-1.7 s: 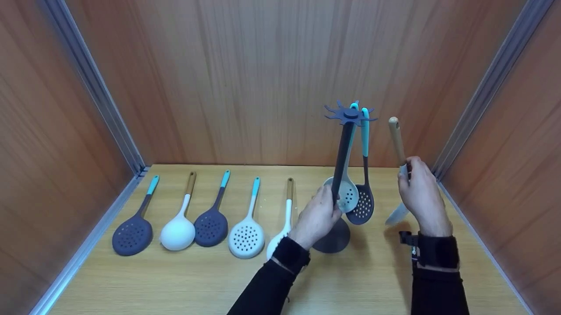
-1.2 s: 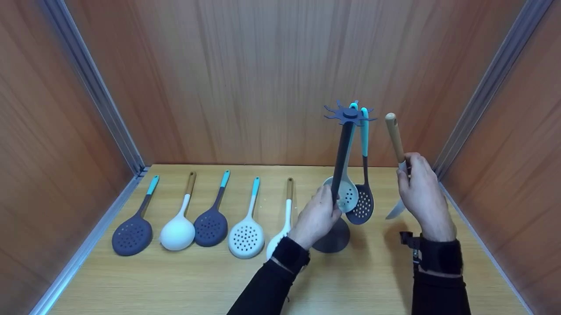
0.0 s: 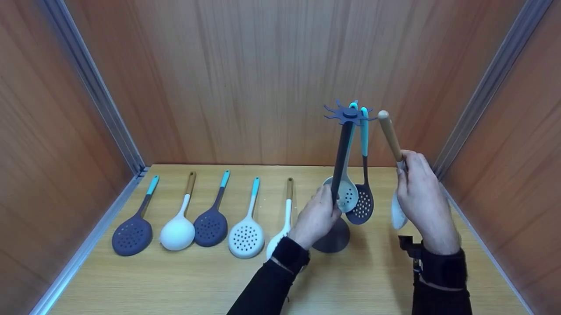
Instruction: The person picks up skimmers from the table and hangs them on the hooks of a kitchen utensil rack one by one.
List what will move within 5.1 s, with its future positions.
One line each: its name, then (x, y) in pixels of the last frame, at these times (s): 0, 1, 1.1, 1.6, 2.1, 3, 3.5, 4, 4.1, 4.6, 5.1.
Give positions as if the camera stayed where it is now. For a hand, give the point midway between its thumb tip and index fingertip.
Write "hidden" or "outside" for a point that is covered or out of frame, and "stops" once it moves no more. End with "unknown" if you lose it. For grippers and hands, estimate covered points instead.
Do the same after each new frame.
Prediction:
white skimmer with wooden handle: (401, 168) (392, 168) (391, 168) (387, 170) (378, 172) (372, 173) stops
right hand: (396, 161) (386, 162) (385, 162) (381, 164) (372, 169) (371, 169) (371, 168) (372, 168) (372, 168) (364, 171) (349, 170)

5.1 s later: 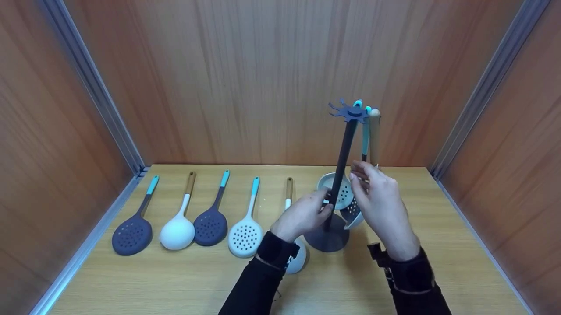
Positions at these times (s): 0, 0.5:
right hand: (348, 170) (336, 171)

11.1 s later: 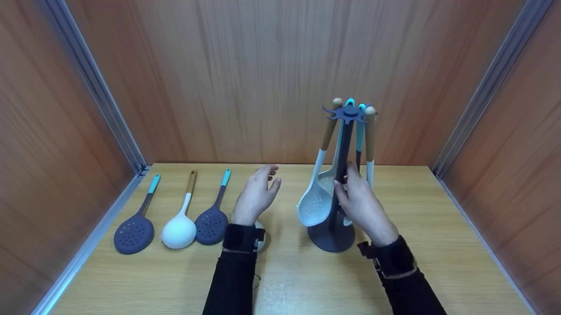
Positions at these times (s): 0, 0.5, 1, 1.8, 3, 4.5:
white skimmer with turquoise handle: (260, 227) (260, 227) (260, 227) (252, 214) (259, 198) (263, 181)
left hand: (275, 173) (261, 178) (260, 188) (259, 194) (258, 193) (261, 176)

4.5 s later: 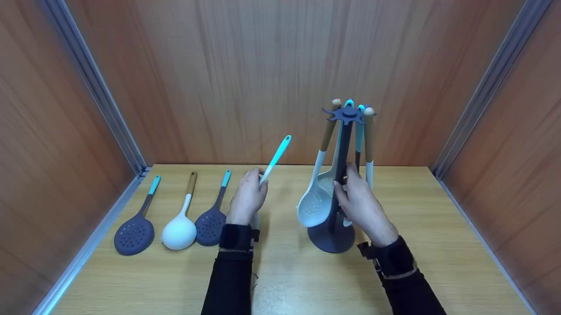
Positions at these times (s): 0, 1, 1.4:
white skimmer with turquoise handle: (262, 182) (267, 171) (269, 166)
left hand: (261, 177) (268, 167) (268, 165)

